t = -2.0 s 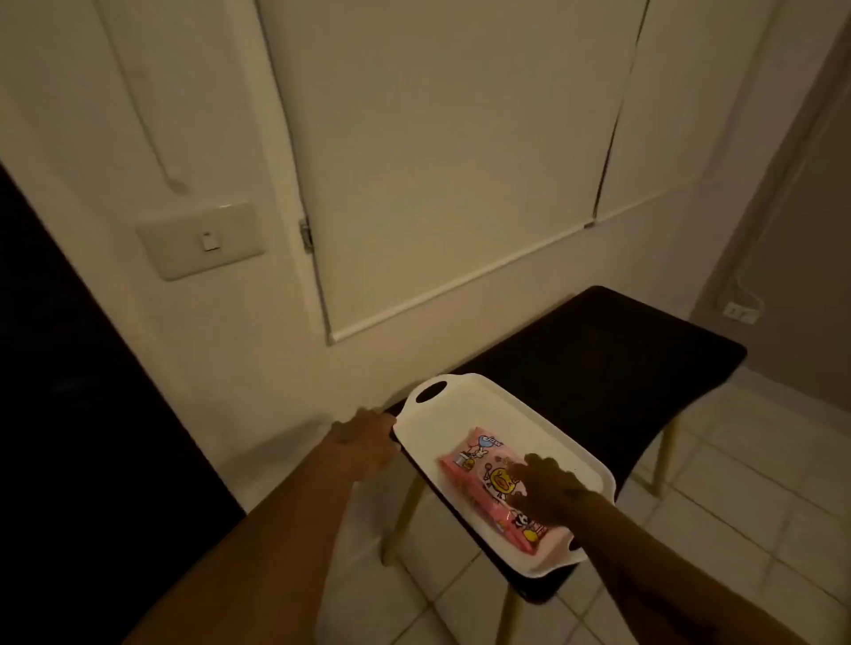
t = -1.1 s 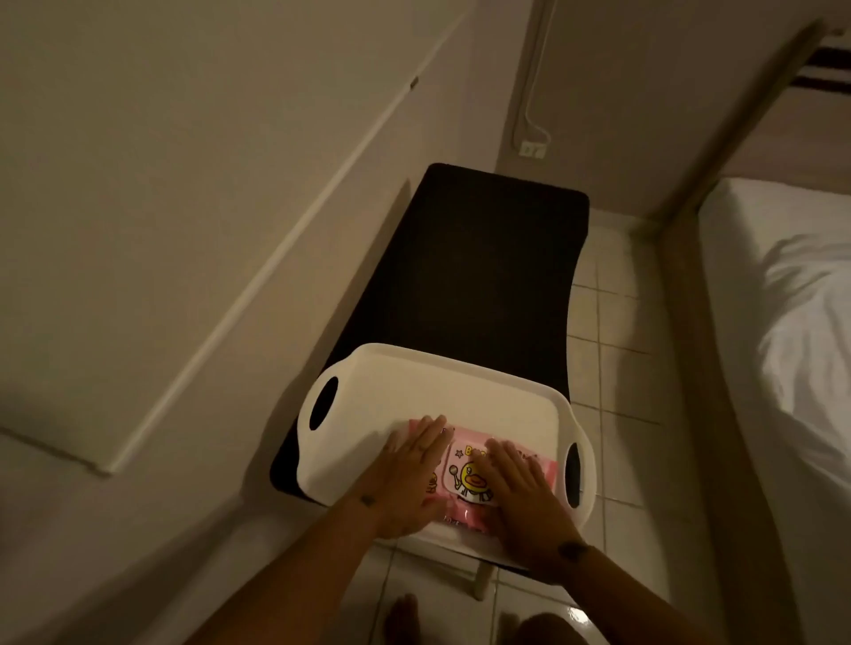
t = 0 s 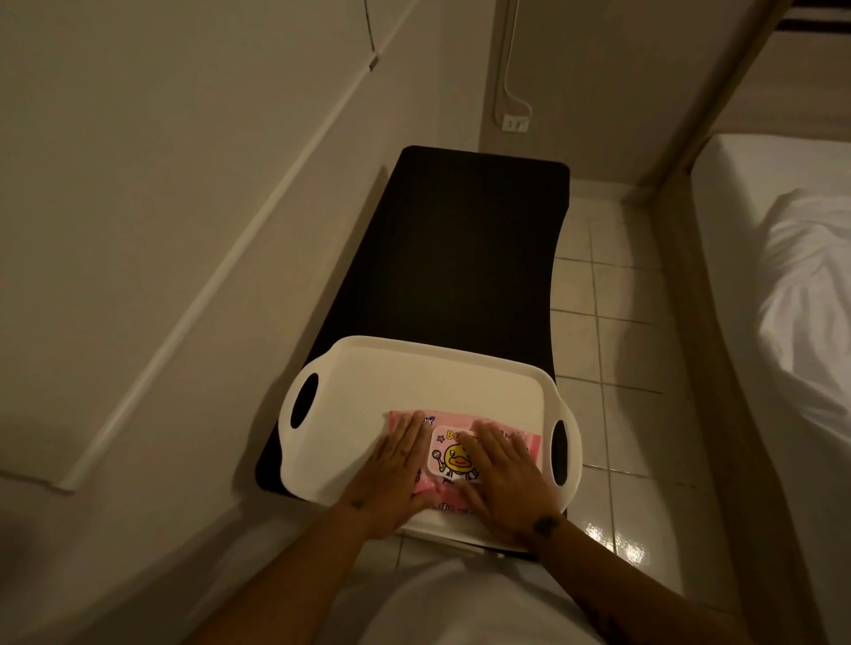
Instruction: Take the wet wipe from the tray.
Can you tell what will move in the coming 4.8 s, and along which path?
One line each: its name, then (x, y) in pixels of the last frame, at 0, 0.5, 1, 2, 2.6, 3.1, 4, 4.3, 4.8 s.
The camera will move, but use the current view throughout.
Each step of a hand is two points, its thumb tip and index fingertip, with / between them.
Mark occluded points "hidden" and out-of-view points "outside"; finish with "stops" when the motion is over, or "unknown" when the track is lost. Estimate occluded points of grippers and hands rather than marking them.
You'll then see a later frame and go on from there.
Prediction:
white wet wipe: hidden hidden hidden (475, 451) (463, 450) (462, 447) (495, 423) (460, 423) (405, 441)
left hand: (444, 494)/(426, 420) (443, 493)/(420, 415) (442, 492)/(417, 412) (478, 462)/(481, 424) (450, 445)/(453, 427) (450, 450)/(454, 419) (463, 448)/(455, 402) (443, 426)/(447, 403) (384, 419)/(396, 421)
right hand: (457, 477)/(464, 429) (456, 468)/(462, 425) (475, 411)/(481, 385) (489, 468)/(486, 443) (465, 464)/(463, 444) (478, 451)/(470, 436) (535, 421)/(528, 419) (493, 412)/(489, 418) (466, 404)/(476, 377)

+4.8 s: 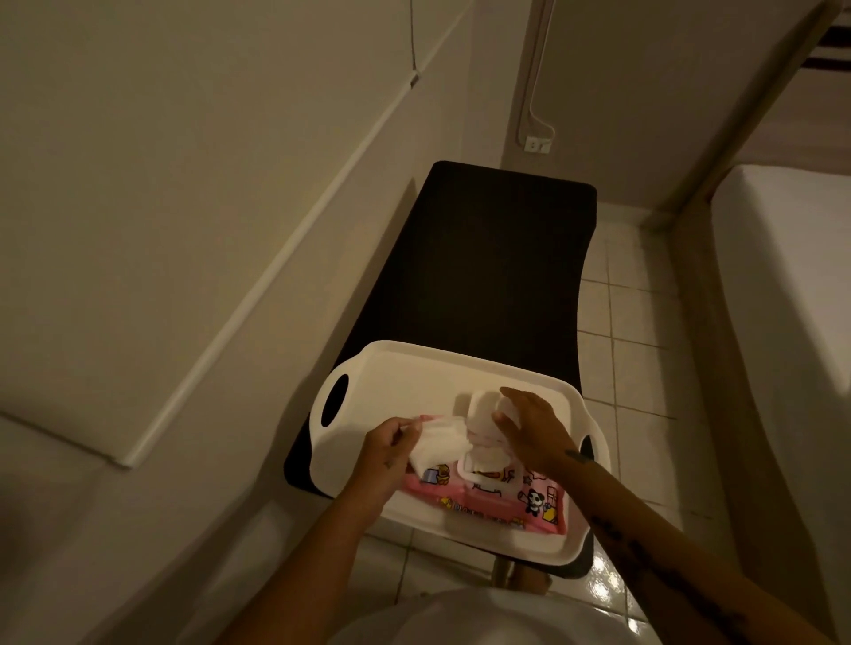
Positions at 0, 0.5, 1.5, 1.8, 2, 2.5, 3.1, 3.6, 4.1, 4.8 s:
white wet wipe: (437, 444) (422, 441) (441, 446) (442, 446) (445, 450) (476, 466) (498, 464) (499, 469) (492, 475) (453, 448)
left hand: (418, 421)/(429, 424) (408, 428)/(407, 415) (425, 435)/(422, 424) (425, 433)/(424, 424) (425, 434)/(425, 421) (460, 438)/(464, 431) (464, 433)/(471, 436) (473, 457)/(462, 442) (465, 465)/(465, 432) (451, 483)/(436, 408)
right hand: (496, 412)/(505, 386) (491, 476)/(489, 444) (488, 532)/(476, 487) (487, 545)/(476, 491) (490, 521)/(478, 483) (504, 446)/(493, 444) (533, 440)/(530, 452) (529, 435)/(524, 446) (522, 444)/(525, 433) (511, 430)/(498, 424)

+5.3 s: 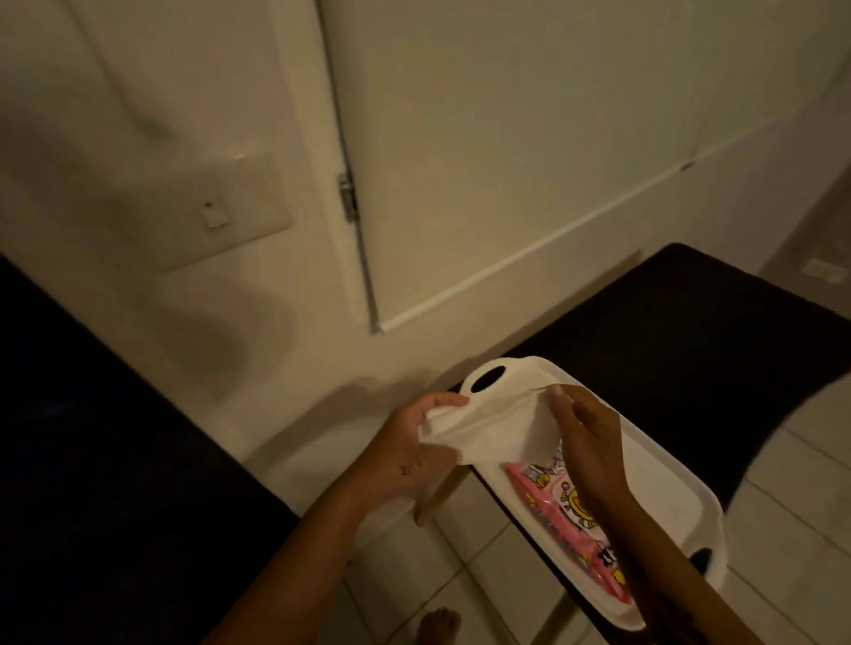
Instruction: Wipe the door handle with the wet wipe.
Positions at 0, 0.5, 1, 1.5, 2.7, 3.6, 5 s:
white wet wipe: (492, 428) (295, 450) hidden hidden hidden outside hidden
left hand: (469, 455)/(472, 406) (208, 427)/(212, 437) unknown
right hand: (551, 392)/(534, 391) (369, 346)/(362, 381) unknown

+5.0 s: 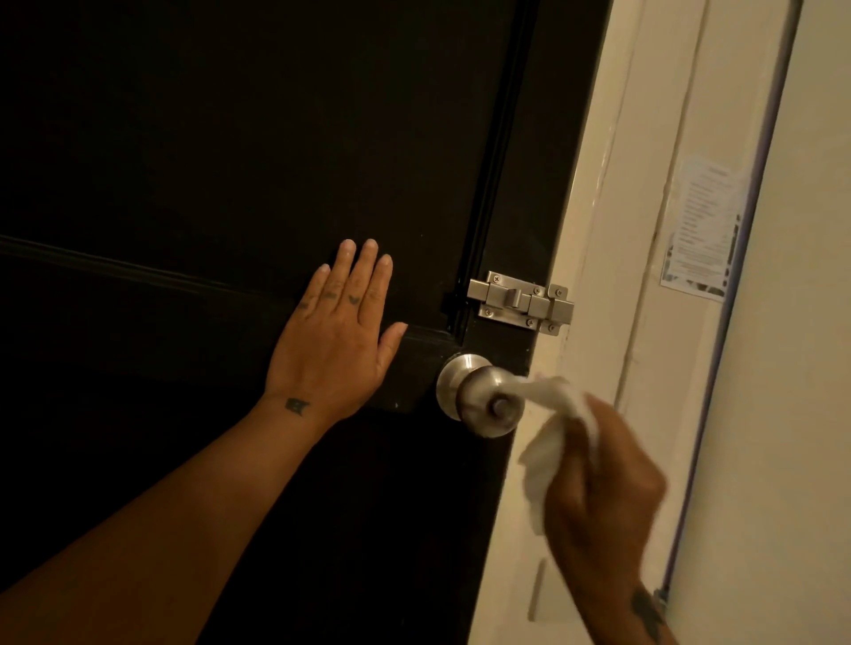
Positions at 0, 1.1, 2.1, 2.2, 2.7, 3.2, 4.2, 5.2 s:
white wet wipe: (548, 432) (494, 392) (446, 412) (472, 428) (503, 383) (512, 389) (542, 438) (432, 397)
right hand: (557, 415)/(555, 369) (481, 424)/(492, 389) (441, 452)/(431, 424) (466, 471)/(460, 441) (507, 400)/(509, 374) (515, 417)/(505, 360) (551, 434)/(553, 400) (451, 384)/(461, 404)

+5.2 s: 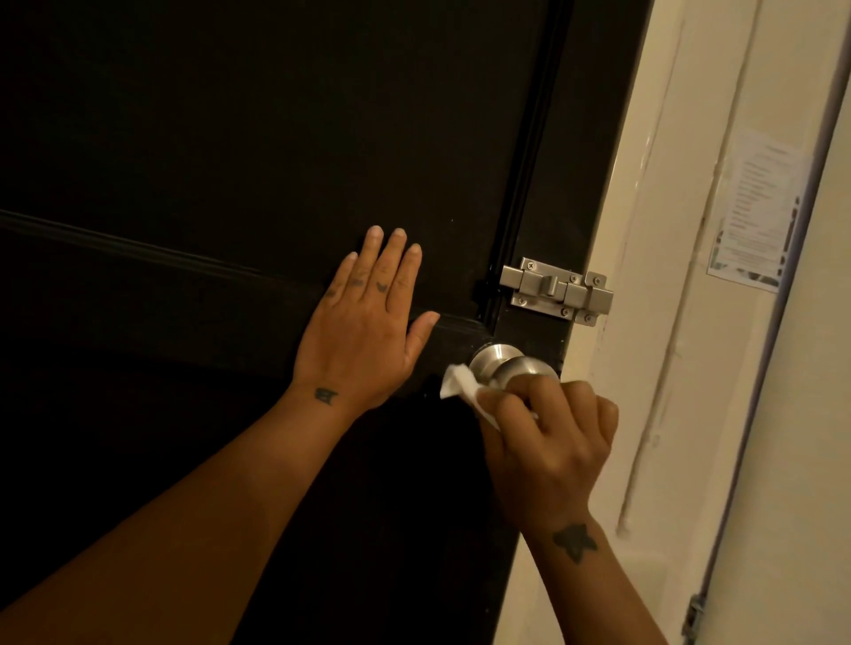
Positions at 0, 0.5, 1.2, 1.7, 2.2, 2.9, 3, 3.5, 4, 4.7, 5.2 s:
white wet wipe: (464, 387) (479, 383) (548, 345) (559, 447) (524, 447) (477, 373) (480, 398) (573, 358) (595, 404) (559, 403) (582, 402)
right hand: (485, 373)/(494, 394) (492, 379)/(498, 356) (553, 343)/(555, 336) (570, 441)/(558, 401) (523, 430)/(526, 431) (473, 381)/(488, 378) (487, 401)/(493, 396) (569, 353)/(571, 330) (608, 368)/(577, 346) (555, 374)/(520, 351) (582, 417)/(553, 360)

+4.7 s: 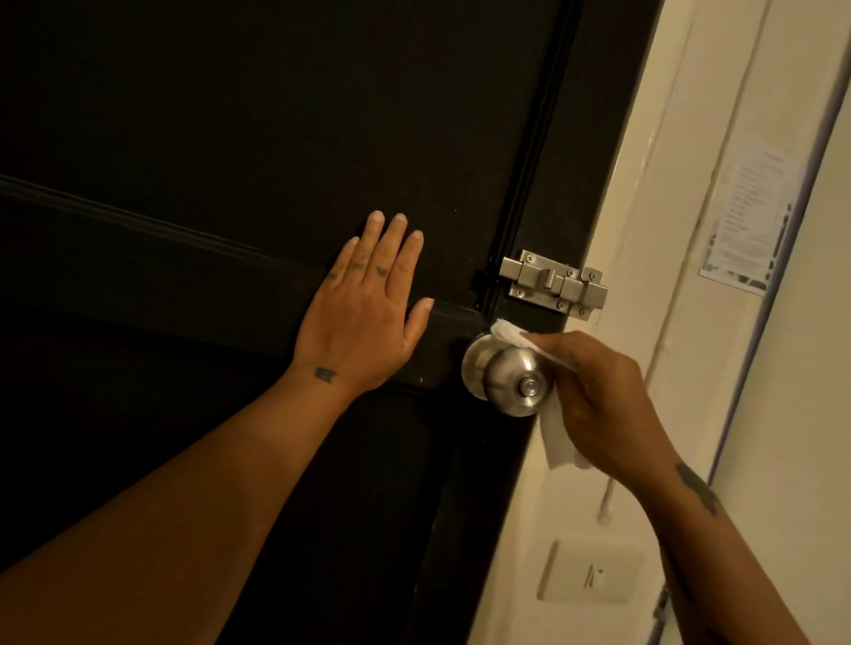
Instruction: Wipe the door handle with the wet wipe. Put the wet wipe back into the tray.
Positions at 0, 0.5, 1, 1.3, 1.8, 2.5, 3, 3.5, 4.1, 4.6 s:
white wet wipe: (551, 392) (572, 392) (568, 371) (555, 399) (551, 460) (523, 486) (538, 618) outside outside outside
left hand: (425, 294)/(404, 227) (424, 294)/(403, 229) (424, 294)/(402, 229) (424, 294)/(402, 229) (423, 295)/(404, 231) (423, 299)/(404, 235) (401, 460)/(419, 428) outside outside outside
right hand: (548, 364)/(515, 340) (572, 406)/(547, 350) (581, 414)/(569, 350) (561, 416)/(547, 369) (562, 445)/(546, 410) (534, 462)/(522, 429) (534, 571)/(527, 555) outside outside outside

